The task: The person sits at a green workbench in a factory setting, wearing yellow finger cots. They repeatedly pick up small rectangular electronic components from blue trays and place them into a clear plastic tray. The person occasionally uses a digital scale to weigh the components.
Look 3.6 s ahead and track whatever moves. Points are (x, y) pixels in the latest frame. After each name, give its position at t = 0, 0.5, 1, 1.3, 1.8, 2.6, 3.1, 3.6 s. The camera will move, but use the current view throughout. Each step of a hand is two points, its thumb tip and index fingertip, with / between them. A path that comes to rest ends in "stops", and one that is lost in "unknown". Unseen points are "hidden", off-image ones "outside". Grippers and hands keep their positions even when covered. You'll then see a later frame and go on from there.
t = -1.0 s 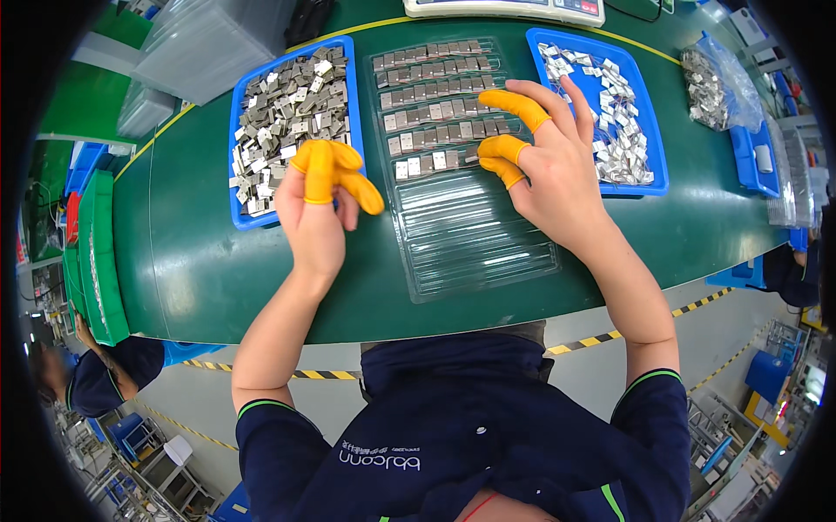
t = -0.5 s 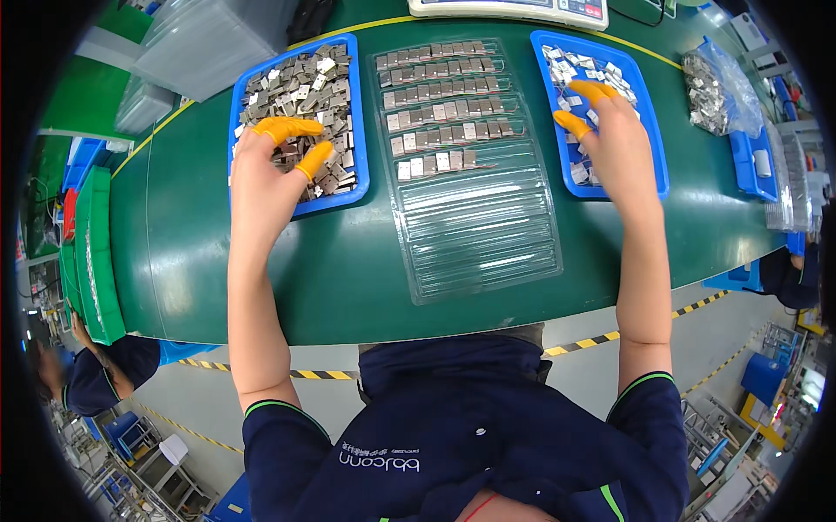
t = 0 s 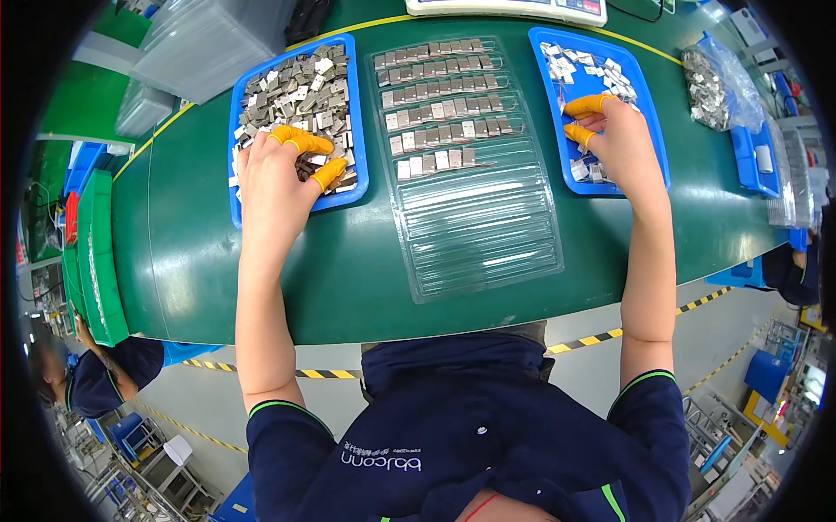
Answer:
small silver metal shell: hidden hidden (366, 135) (434, 128) (439, 158) (444, 152) (450, 162) (465, 206)
small white connector insert: hidden hidden (570, 83) (483, 119) (456, 153) (459, 149) (465, 159) (472, 204)
left hand: (327, 166)/(309, 152) (334, 153)/(318, 142) (352, 142)/(345, 126) (418, 139)/(421, 119) (428, 163)/(430, 142) (432, 161)/(434, 141) (433, 175)/(437, 150) (447, 205)/(453, 185)
right hand: (572, 130)/(576, 107) (566, 123)/(566, 106) (582, 95)/(586, 79) (499, 129)/(501, 104) (472, 163)/(470, 141) (477, 159)/(476, 141) (481, 174)/(481, 148) (478, 213)/(464, 188)

